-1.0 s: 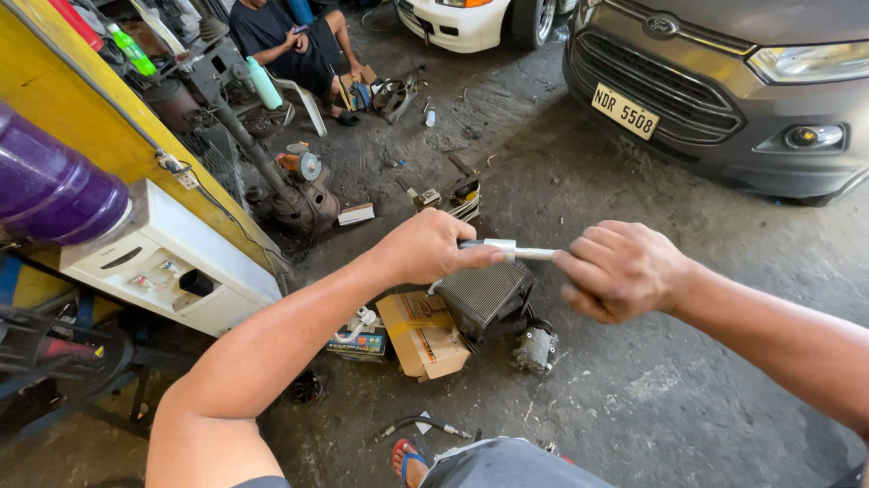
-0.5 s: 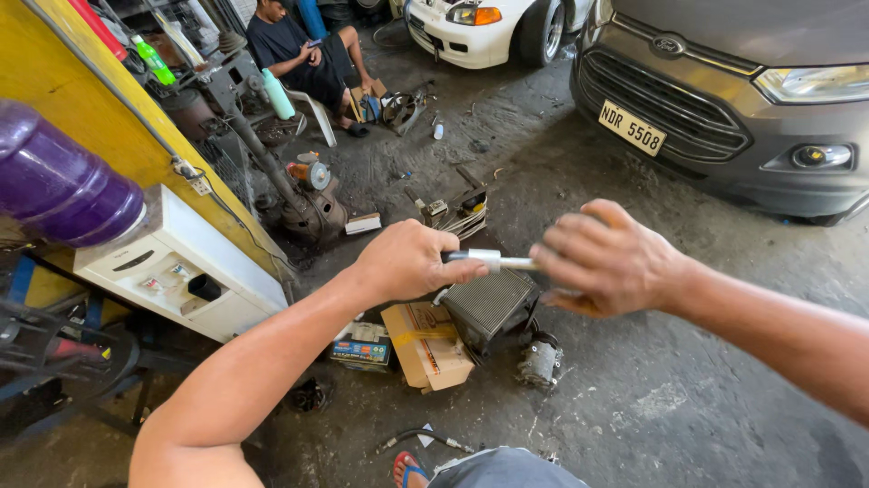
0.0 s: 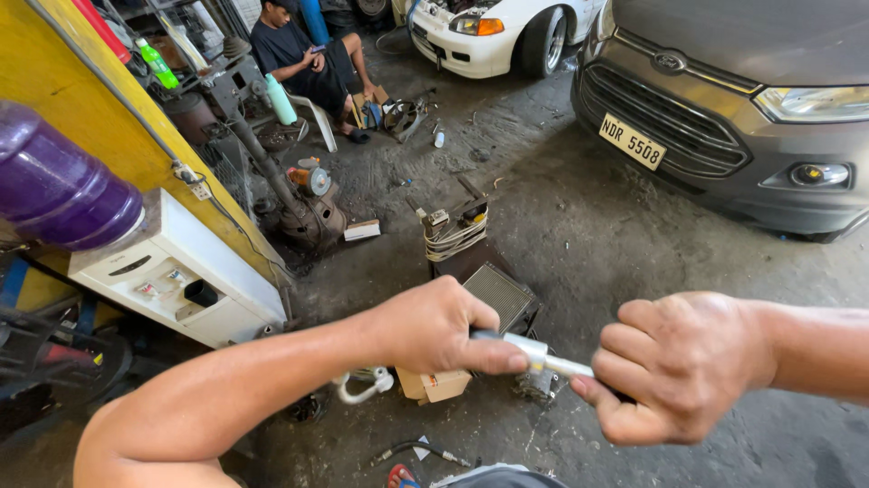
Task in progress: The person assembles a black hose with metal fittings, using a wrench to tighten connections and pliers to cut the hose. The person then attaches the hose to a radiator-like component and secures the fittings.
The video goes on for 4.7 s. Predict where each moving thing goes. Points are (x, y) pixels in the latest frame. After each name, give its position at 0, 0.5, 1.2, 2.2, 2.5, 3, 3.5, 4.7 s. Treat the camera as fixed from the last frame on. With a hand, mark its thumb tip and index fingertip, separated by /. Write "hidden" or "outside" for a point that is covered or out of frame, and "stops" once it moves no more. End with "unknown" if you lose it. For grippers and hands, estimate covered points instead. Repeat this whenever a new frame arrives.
black hose with metal sleeve and elbow end: (486, 338) (497, 314) (479, 249) (500, 326) (514, 347) (514, 322) (476, 205) (499, 280)
silver metal pipe fitting: (576, 370) (576, 329) (563, 256) (583, 348) (580, 363) (585, 336) (570, 208) (576, 298)
left hand: (518, 368)/(467, 364) (531, 354)/(469, 318) (512, 252)/(464, 274) (541, 354)/(488, 367) (549, 376)/(484, 361) (551, 357)/(483, 322) (515, 215)/(460, 235) (535, 300)/(484, 304)
right hand: (580, 378)/(626, 380) (603, 348)/(585, 333) (583, 278)/(597, 259) (586, 358)/(640, 361) (588, 373)/(628, 375) (598, 343)/(604, 339) (573, 261)/(575, 208) (574, 303)/(641, 289)

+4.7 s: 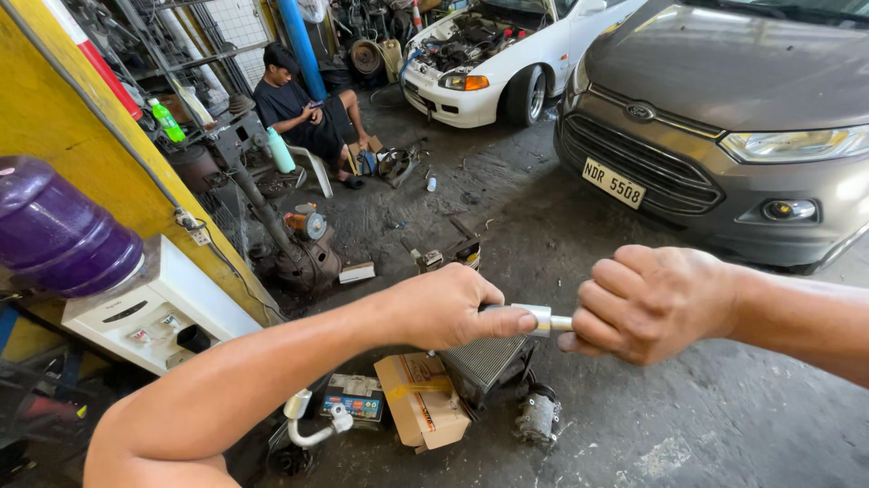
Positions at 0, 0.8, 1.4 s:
black hose with metal sleeve and elbow end: (494, 310) (499, 303) (401, 303)
silver metal pipe fitting: (565, 324) (560, 312) (563, 301)
left hand: (528, 326)/(481, 334) (528, 330)/(471, 299) (532, 282)/(489, 299)
right hand: (564, 328)/(621, 313) (561, 296)/(591, 337) (579, 340)/(562, 351)

